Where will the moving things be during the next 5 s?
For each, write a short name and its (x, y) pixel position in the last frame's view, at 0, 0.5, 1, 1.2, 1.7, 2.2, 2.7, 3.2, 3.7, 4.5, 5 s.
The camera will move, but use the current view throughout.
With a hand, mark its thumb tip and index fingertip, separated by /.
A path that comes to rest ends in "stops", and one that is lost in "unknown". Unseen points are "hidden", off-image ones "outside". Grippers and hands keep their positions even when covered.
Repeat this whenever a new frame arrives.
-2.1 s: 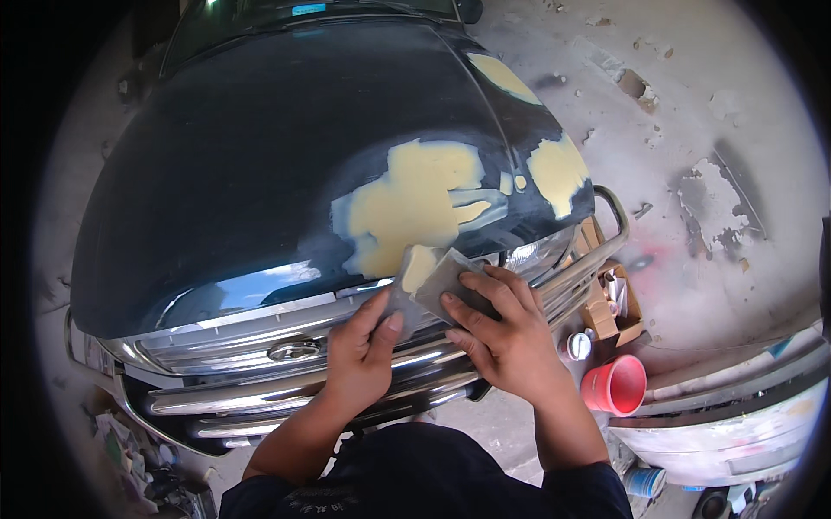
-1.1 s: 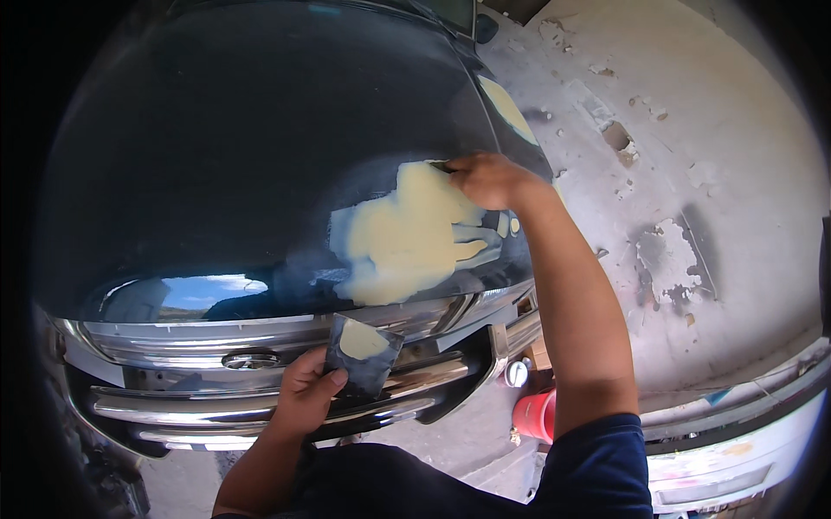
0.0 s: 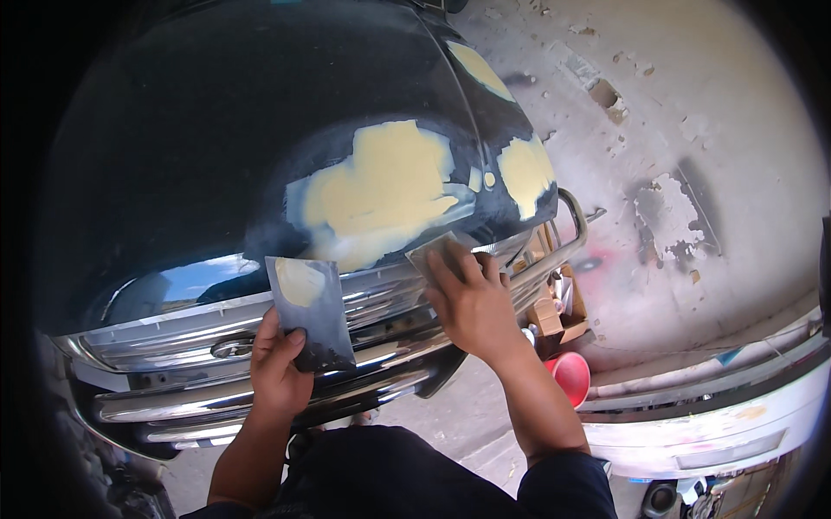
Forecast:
larger steel putty scraper: (310, 313) (306, 289) (286, 319) (283, 316) (293, 315) (293, 324) (312, 318) (379, 295) (469, 341) (432, 296) (351, 307)
smaller dark putty scraper: (439, 259) (425, 234) (412, 122) (396, 144) (419, 250) (441, 229) (381, 328) (472, 358) (515, 337) (504, 261) (488, 168)
left hand: (298, 336)/(299, 297) (300, 328)/(290, 270) (282, 347)/(276, 305) (277, 344)/(271, 300) (284, 339)/(280, 296) (285, 350)/(279, 303) (301, 344)/(301, 297) (382, 343)/(361, 281) (454, 362)/(483, 324) (419, 320)/(414, 281) (337, 326)/(325, 287)
right hand: (436, 294)/(437, 255) (437, 273)/(434, 226) (420, 134)/(419, 123) (404, 160)/(408, 142) (422, 284)/(421, 243) (435, 258)/(450, 225) (385, 372)/(381, 323) (482, 365)/(470, 342) (523, 340)/(527, 304) (498, 315)/(508, 275) (500, 185)/(493, 165)

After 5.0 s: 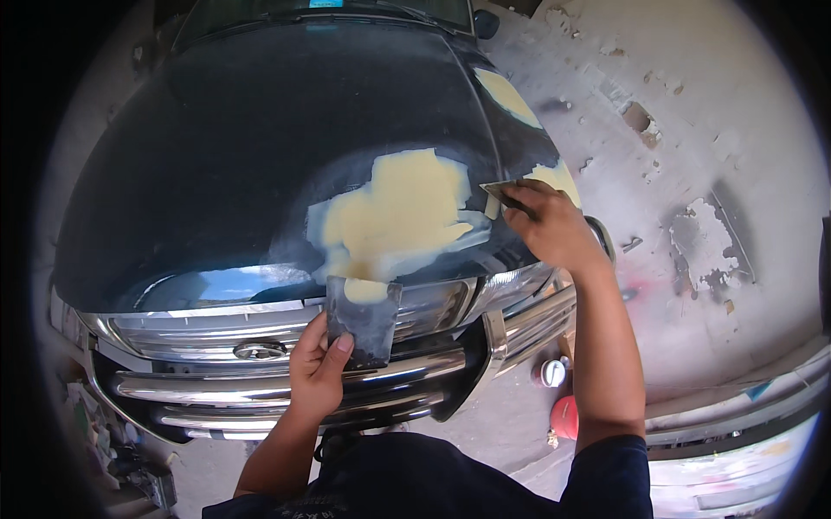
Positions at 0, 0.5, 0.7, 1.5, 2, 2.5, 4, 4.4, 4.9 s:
larger steel putty scraper: (362, 322) (367, 340) (359, 338) (350, 337) (356, 336) hidden (358, 343) stops
smaller dark putty scraper: (503, 195) (449, 153) (447, 158) (471, 239) (488, 185) (444, 176) (443, 198) (464, 267) (471, 174)
left hand: (347, 338)/(340, 301) (347, 357)/(350, 327) (342, 355)/(345, 325) stops
right hand: (513, 212)/(509, 192) (456, 157)/(454, 153) (457, 166)/(457, 162) (478, 264)/(479, 235) (495, 200)/(491, 182) (454, 185)/(455, 178) (453, 210)/(455, 190) (474, 291)/(473, 255) (481, 183)/(482, 175)

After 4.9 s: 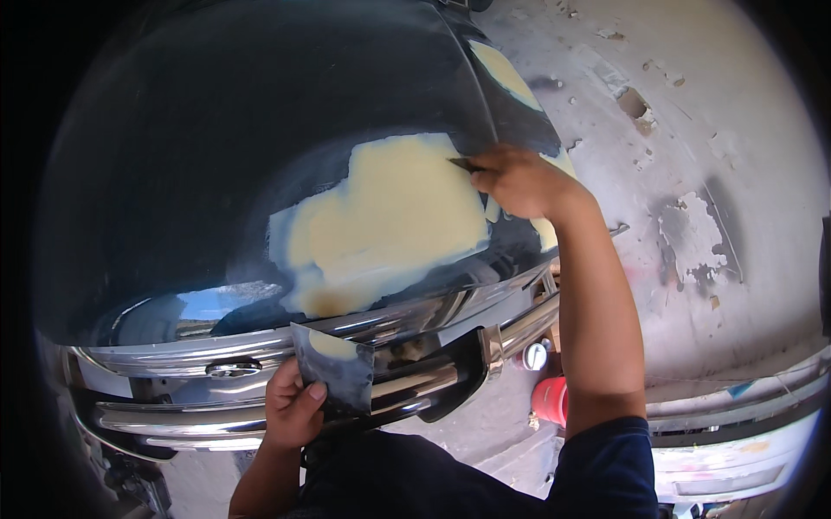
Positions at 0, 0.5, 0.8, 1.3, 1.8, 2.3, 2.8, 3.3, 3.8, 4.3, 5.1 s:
larger steel putty scraper: (334, 368) (349, 368) (436, 380) (472, 360) (404, 350) (404, 363) (396, 358) (396, 359) (403, 341) (518, 327) (501, 340)
smaller dark putty scraper: (466, 165) (487, 283) (515, 391) (533, 336) (517, 211) (495, 231) (485, 214) (493, 185) (524, 270) (559, 339) (571, 256)
left hand: (319, 389)/(318, 353) (334, 387)/(339, 349) (420, 389)/(438, 360) (459, 384)/(459, 344) (390, 373)/(384, 338) (388, 382)/(386, 354) (379, 378)/(378, 348) (381, 378)/(379, 349) (395, 366)/(387, 324) (522, 352)/(507, 319) (514, 377)/(483, 356)
right hand: (478, 176)/(479, 165) (490, 311)/(495, 277) (523, 423)/(501, 383) (527, 382)/(539, 352) (528, 234)/(521, 207) (508, 259)/(505, 231) (504, 236)/(497, 213) (514, 203)/(510, 190) (530, 307)/(527, 271) (562, 375)/(565, 354) (582, 288)/(578, 266)

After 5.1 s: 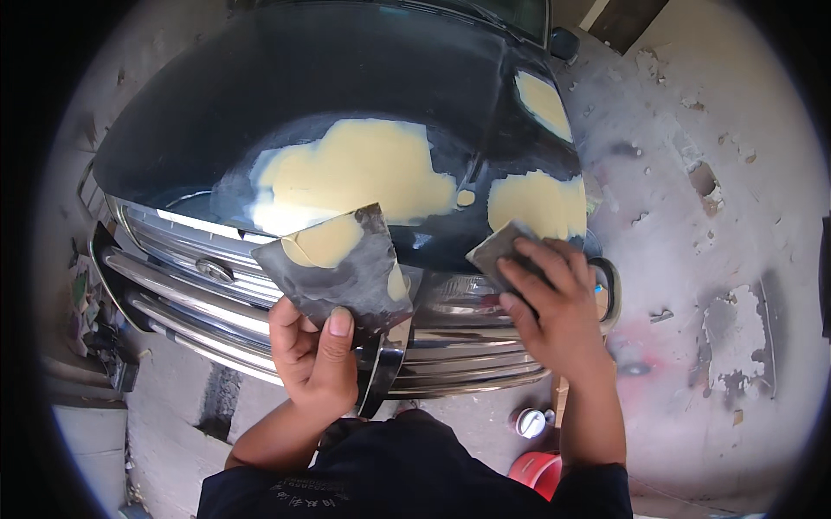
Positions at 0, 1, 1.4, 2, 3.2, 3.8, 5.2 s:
larger steel putty scraper: (338, 272) (403, 351) (407, 352) stops
smaller dark putty scraper: (504, 256) (479, 193) (476, 204) (472, 192) (472, 203) (481, 211) (483, 201)
left hand: (341, 323)/(312, 275) (400, 375)/(381, 349) (401, 375)/(385, 346) (402, 376)/(389, 349) stops
right hand: (515, 301)/(508, 268) (505, 217)/(487, 200) (503, 226)/(485, 207) (499, 218)/(480, 197) (498, 227)/(480, 206) (507, 232)/(489, 212) (508, 228)/(492, 205)

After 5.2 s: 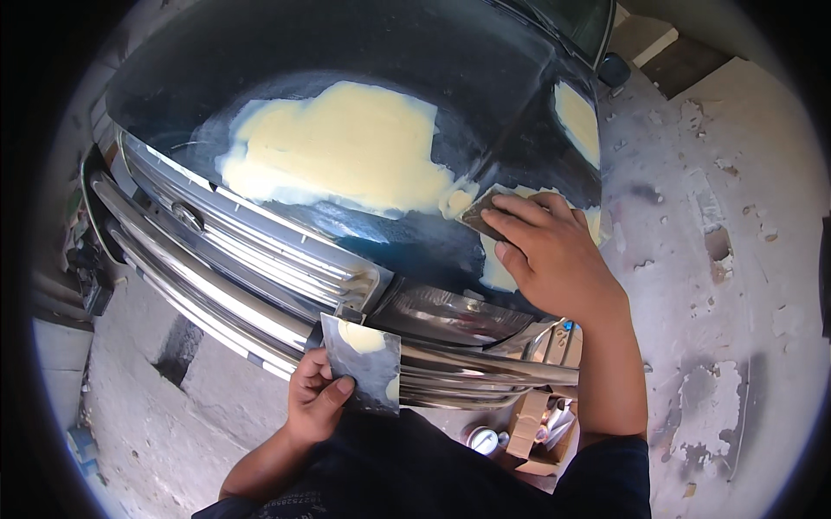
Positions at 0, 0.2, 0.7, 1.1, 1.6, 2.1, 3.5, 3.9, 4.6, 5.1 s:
larger steel putty scraper: (362, 363) (363, 364) (345, 347) (340, 354) (436, 477) outside outside outside hidden hidden
smaller dark putty scraper: (487, 211) (479, 200) (478, 257) (428, 389) (467, 487) (413, 513) outside hidden (97, 461) hidden
left hand: (345, 383)/(343, 351) (346, 384)/(343, 352) (328, 374)/(326, 329) (327, 392)/(314, 327) (422, 486)/(423, 457) outside unknown
right hand: (508, 250)/(496, 218) (500, 233)/(490, 203) (496, 312)/(485, 264) (426, 442)/(417, 410) (482, 488)/(447, 467) (422, 516)/(411, 497) outside unknown

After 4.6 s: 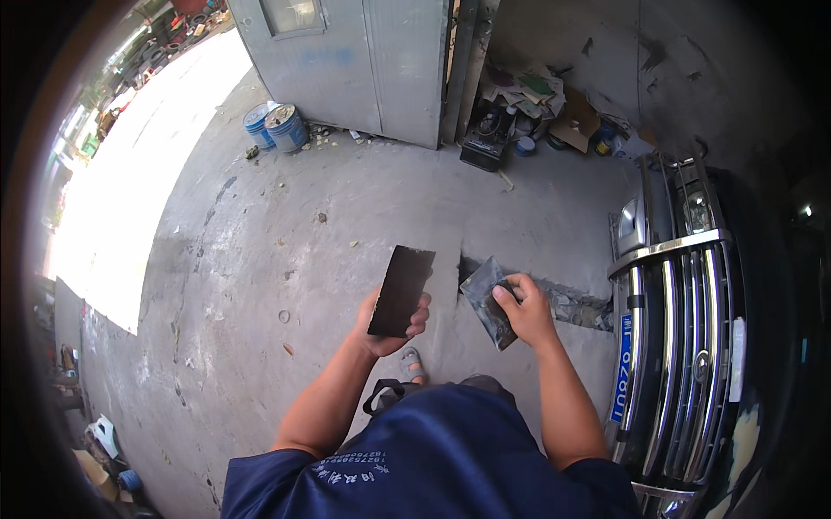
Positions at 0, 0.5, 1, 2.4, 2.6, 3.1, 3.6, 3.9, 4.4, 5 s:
larger steel putty scraper: (401, 292) (456, 276) (493, 251) (466, 149) (459, 141) (475, 152) (479, 198) (485, 213) (438, 194) (436, 187)
smaller dark putty scraper: (493, 301) (502, 257) (538, 230) (496, 208) (483, 223) (502, 198) (513, 164) (513, 172) (486, 194) (476, 210)
left hand: (395, 282)/(427, 277) (471, 240)/(492, 261) (498, 221)/(521, 234) (456, 159)/(455, 136) (454, 152)/(451, 129) (466, 159)/(459, 133) (475, 193)/(478, 177) (481, 221)/(488, 203) (439, 192)/(427, 184) (433, 185)/(424, 176)
right hand: (495, 290)/(505, 280) (506, 248)/(514, 236) (536, 224)/(536, 212) (497, 191)/(485, 178) (489, 209)/(477, 195) (504, 183)/(493, 168) (524, 159)/(515, 141) (522, 168)/(512, 149) (490, 207)/(483, 189) (485, 224)/(474, 213)

